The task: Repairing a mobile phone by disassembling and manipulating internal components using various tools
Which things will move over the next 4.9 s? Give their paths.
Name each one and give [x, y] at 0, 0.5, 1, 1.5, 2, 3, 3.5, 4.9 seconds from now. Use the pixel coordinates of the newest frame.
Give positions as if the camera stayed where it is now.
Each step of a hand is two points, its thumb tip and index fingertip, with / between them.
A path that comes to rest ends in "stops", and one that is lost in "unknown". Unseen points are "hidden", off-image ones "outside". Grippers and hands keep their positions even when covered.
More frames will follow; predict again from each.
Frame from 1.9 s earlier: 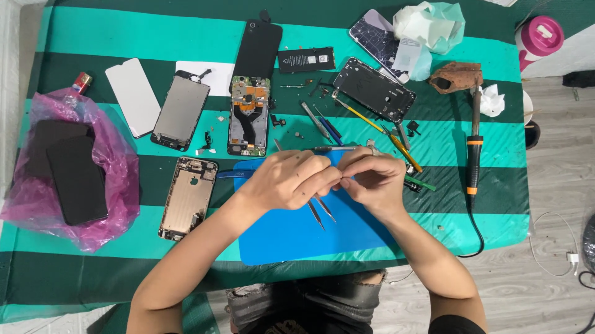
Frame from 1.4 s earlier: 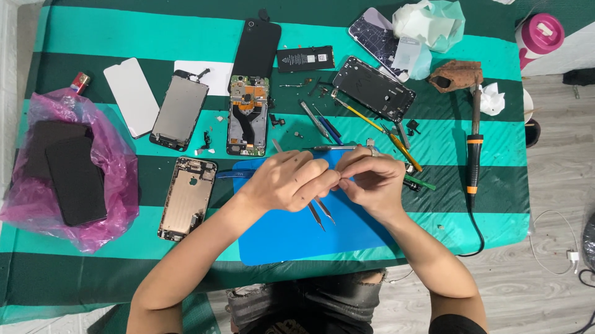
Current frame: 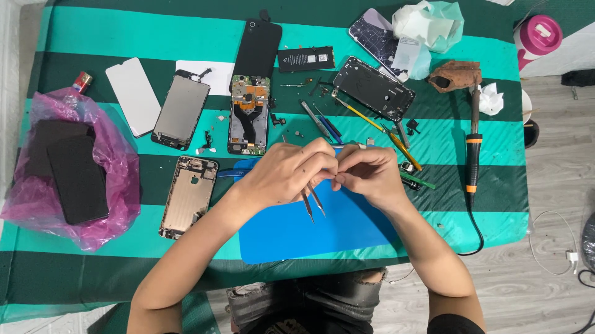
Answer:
metal tweezers: [302, 186] [300, 189] [301, 191] [281, 185] [277, 203] [281, 207] stops
tiny dark phone component: [336, 174] [332, 182] [331, 181] [325, 180] [318, 202] hidden hidden hidden
left hand: [330, 170]/[332, 173] [330, 179]/[327, 185] [329, 179]/[326, 182] [298, 198]/[296, 170] [288, 204]/[291, 194] [287, 201]/[300, 199] [289, 201]/[299, 199] [299, 204]/[301, 193]
right hand: [329, 180]/[337, 178] [326, 187]/[331, 184] [325, 188]/[330, 183] [328, 182]/[328, 181] [321, 200]/[321, 203] [368, 185]/[366, 187] [367, 184]/[367, 187] [418, 185]/[414, 178]

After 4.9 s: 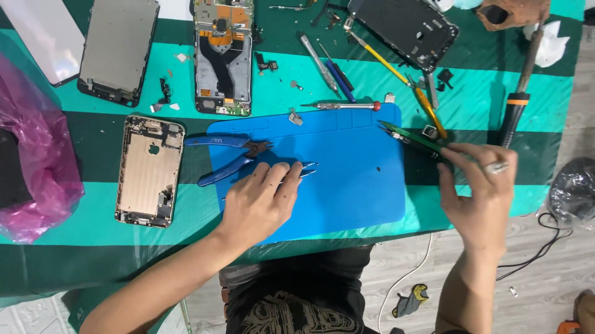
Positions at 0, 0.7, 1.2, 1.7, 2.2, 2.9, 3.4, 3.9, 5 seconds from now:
metal tweezers: [275, 181] [271, 185] [273, 185] [274, 183] [275, 182] [275, 178] [275, 179] [274, 179] [274, 169]
black precision screwdriver with silver chuck: [415, 145] [416, 145] [411, 169] [351, 196] stops
left hand: [296, 178]/[299, 165] [299, 184]/[297, 170] [289, 181]/[295, 174] [289, 177]/[296, 170] [287, 177]/[296, 172] [287, 173]/[296, 169] [287, 174]/[297, 171] [289, 172]/[295, 176] [283, 162]/[293, 164]
right hand: [445, 158]/[443, 150] [410, 152]/[418, 135] [396, 173]/[403, 165] [341, 194]/[327, 177] [341, 194]/[326, 176] [341, 193]/[325, 174] [341, 193]/[325, 174] [340, 194]/[323, 176] [346, 191]/[329, 175]

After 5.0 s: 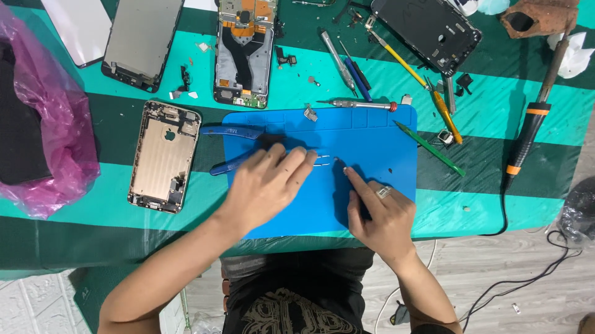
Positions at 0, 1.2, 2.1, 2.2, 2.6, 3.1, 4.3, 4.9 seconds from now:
metal tweezers: [287, 162] [303, 148] [303, 145] [303, 145] [300, 145] [308, 155] stops
black precision screwdriver with silver chuck: [362, 194] [368, 198] [369, 199] [369, 199] [376, 199] [413, 184] stops
tiny dark phone component: [336, 159] [346, 164] [347, 164] [347, 164] stops
left hand: [297, 156]/[307, 159] [317, 148]/[327, 154] [323, 151]/[327, 156] [323, 151]/[326, 158] [321, 151]/[324, 158] [332, 160]/[335, 162] [324, 157]/[334, 160] [321, 158]/[327, 160]
right hand: [357, 190]/[342, 172] [362, 194]/[349, 179] [362, 194]/[349, 179] [362, 194]/[349, 178] [374, 198]/[363, 181] [413, 188]/[410, 176] stops

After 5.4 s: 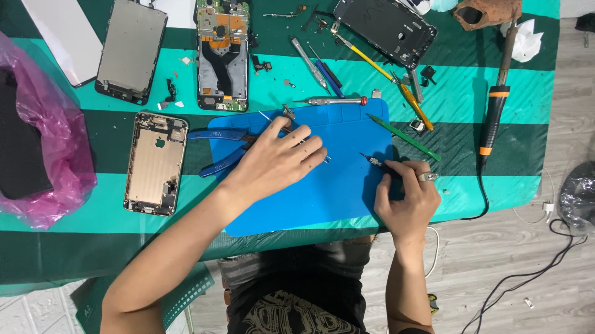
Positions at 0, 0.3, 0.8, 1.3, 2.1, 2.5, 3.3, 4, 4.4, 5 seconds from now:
metal tweezers: [297, 138] [291, 141] [288, 142] [289, 143] [289, 145] [290, 147] [290, 145] [290, 146] [289, 149] [281, 151]
black precision screwdriver with silver chuck: [390, 170] [391, 171] [391, 170] [391, 170] [391, 171] [390, 170] [390, 170] [389, 171] [388, 172] [422, 122]
tiny dark phone component: [328, 160] [328, 159] [327, 158] [328, 159] [328, 159] [330, 158] [331, 155] [330, 157] [332, 157] [315, 125]
left hand: [316, 153]/[315, 153] [312, 152]/[311, 153] [308, 151]/[308, 152] [309, 150]/[308, 154] [309, 151]/[308, 156] [310, 151]/[312, 154] [308, 145]/[309, 154] [307, 146]/[309, 154] [305, 147]/[313, 156] [298, 143]/[308, 137]
right hand: [390, 174]/[385, 162] [390, 174]/[385, 163] [390, 174]/[384, 163] [391, 175]/[386, 164] [391, 175]/[385, 163] [390, 174]/[385, 163] [389, 174]/[386, 162] [388, 176]/[385, 162] [388, 175]/[383, 163] [397, 118]/[420, 115]

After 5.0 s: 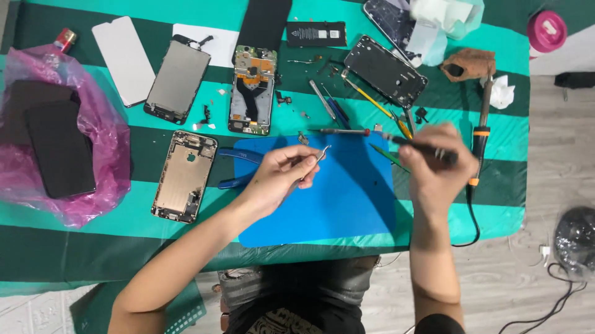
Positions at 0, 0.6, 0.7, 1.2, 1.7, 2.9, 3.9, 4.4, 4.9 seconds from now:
black precision screwdriver with silver chuck: [419, 147] [369, 154] [367, 159] [361, 174] [362, 179] [363, 176] [361, 174] [365, 167] [365, 167]
tiny dark phone component: [329, 147] [315, 138] [313, 140] [318, 150] [317, 160] [320, 160] [319, 157] stops
left hand: [314, 161]/[323, 156] [307, 152]/[315, 152] [306, 155]/[313, 153] [308, 160]/[318, 162] [311, 164]/[319, 169] [310, 166]/[317, 166] [308, 164]/[317, 161] [304, 160]/[314, 155] [300, 160]/[311, 157]
right hand: [398, 142]/[417, 141] [347, 154]/[356, 150] [345, 158]/[353, 155] [338, 166]/[347, 170] [342, 172]/[351, 185] [346, 172]/[353, 178] [343, 169]/[350, 173] [349, 167]/[365, 146] [349, 166]/[361, 156]

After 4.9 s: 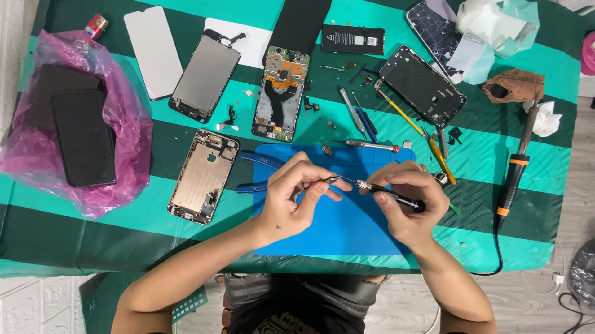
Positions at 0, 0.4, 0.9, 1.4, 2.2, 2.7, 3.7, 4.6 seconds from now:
metal tweezers: [318, 185] [318, 185] [318, 184] [315, 181] [326, 192] [314, 171] [332, 223] [333, 214]
black precision screwdriver with silver chuck: [390, 194] [391, 193] [389, 189] [387, 170] [381, 180] [398, 170] [387, 224] [378, 215]
tiny dark phone component: [341, 177] [342, 178] [341, 175] [339, 169] [351, 186] hidden hidden hidden
left hand: [322, 180]/[334, 178] [323, 181]/[334, 179] [324, 179]/[334, 177] [321, 178]/[332, 176] [338, 191]/[345, 193] [322, 169]/[331, 168] [343, 222]/[344, 204] [345, 215]/[353, 211]
right hand: [373, 191]/[387, 181] [374, 189]/[388, 183] [372, 188]/[386, 176] [379, 174]/[381, 155] [349, 191]/[353, 186] [389, 162]/[374, 154] [357, 230]/[366, 205] [349, 206]/[348, 204]

